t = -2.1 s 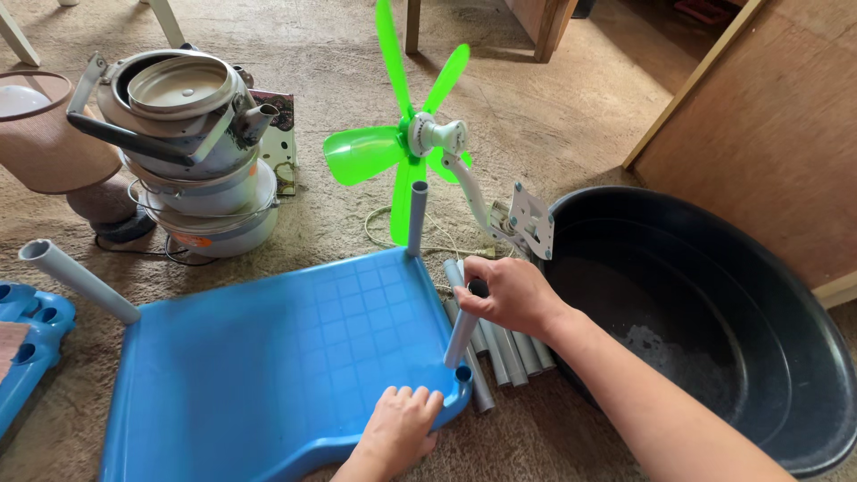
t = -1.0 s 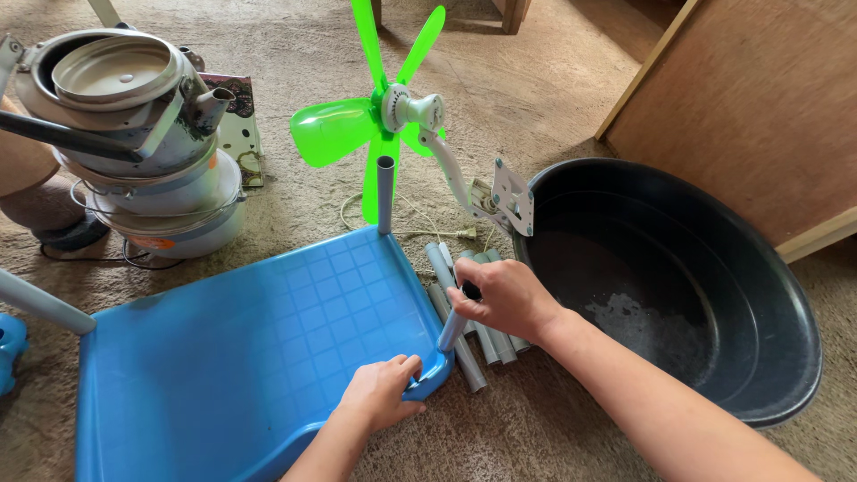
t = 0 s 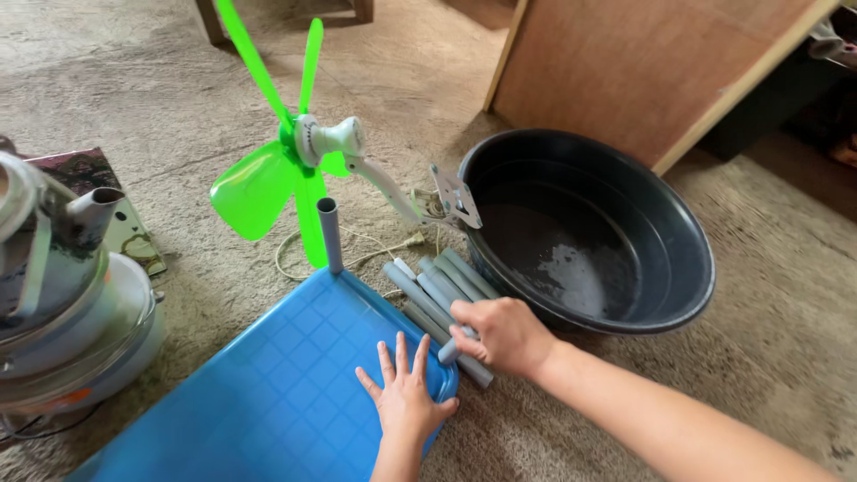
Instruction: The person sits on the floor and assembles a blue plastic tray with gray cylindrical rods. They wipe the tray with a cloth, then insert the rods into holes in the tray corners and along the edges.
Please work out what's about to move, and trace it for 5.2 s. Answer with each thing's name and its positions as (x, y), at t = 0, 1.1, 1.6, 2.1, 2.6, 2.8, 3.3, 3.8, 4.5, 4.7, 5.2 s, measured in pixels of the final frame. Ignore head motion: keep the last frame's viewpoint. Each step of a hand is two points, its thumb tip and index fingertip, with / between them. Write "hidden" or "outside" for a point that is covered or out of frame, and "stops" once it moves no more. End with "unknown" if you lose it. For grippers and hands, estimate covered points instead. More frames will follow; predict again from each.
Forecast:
gray cylindrical rod: (459, 343) (464, 320) (475, 320) (454, 333) (457, 323) (454, 317) (461, 326) (462, 329) (442, 296) (449, 296) (439, 300)
left hand: (454, 409)/(425, 338) (475, 276)/(470, 306) (494, 284)/(473, 293) (483, 321)/(470, 332) (463, 281)/(465, 306) (468, 279)/(466, 309) (478, 284)/(468, 304) (491, 318)/(472, 325) (471, 275)/(453, 280) (464, 255)/(454, 280) (454, 305)/(422, 276)
right hand: (451, 332)/(470, 324) (448, 382)/(434, 328) (440, 375)/(443, 355) (433, 384)/(453, 352) (429, 388)/(443, 362) (428, 386)/(441, 361) (431, 388)/(447, 356) (434, 378)/(451, 349) (420, 357)/(437, 325) (410, 359)/(411, 338) (419, 361)/(438, 325)

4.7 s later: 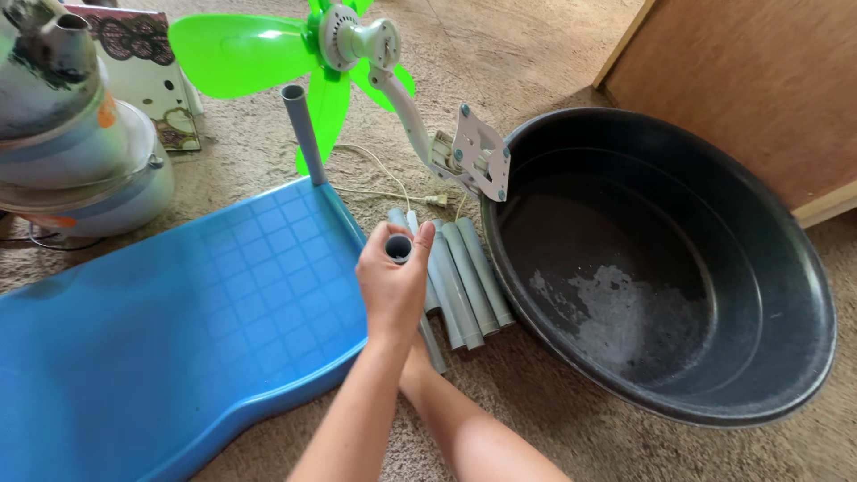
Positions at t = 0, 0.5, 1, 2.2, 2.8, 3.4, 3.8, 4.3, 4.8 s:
gray cylindrical rod: (398, 270) (393, 273) (389, 275) (397, 274) (387, 285) (385, 278) (405, 266) (405, 261) (394, 268)
left hand: (428, 229)/(410, 254) (404, 284)/(382, 239) (345, 391)/(360, 341) (339, 393)/(356, 344) (339, 392)/(354, 344) (345, 366)/(341, 316) (443, 215)/(417, 225) (447, 223)/(419, 251) (414, 267)/(387, 272)
right hand: (360, 327)/(376, 306) (366, 332)/(407, 304) (360, 294)/(351, 282) (423, 251)/(424, 237) (405, 282)/(394, 265) (422, 235)/(418, 239) (386, 353)/(391, 320) (411, 361)/(383, 328) (406, 362)/(383, 326)

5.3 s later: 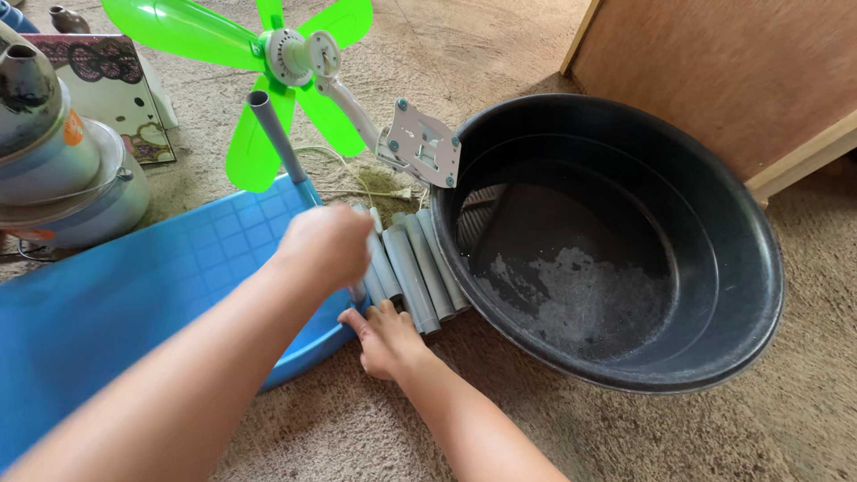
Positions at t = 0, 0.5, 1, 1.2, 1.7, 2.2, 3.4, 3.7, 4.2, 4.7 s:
gray cylindrical rod: (349, 268) (351, 271) (357, 274) (354, 267) (353, 268) (351, 281) (356, 273) (348, 283) (355, 273) (341, 287)
left hand: (366, 263)/(364, 244) (371, 224)/(366, 248) (384, 232)/(362, 249) (372, 216)/(364, 245) (374, 235)/(357, 243) (375, 274)/(359, 276) (375, 238)/(369, 268) (383, 275)/(365, 280) (381, 242)/(369, 258) (374, 288)/(356, 290)
right hand: (372, 348)/(345, 319) (362, 333)/(352, 305) (349, 318)/(384, 296) (351, 339)/(363, 314) (355, 348)/(362, 331) (354, 348)/(356, 328) (348, 331)/(358, 317) (348, 349)/(346, 322) (341, 328)/(354, 315) (345, 348)/(361, 328)

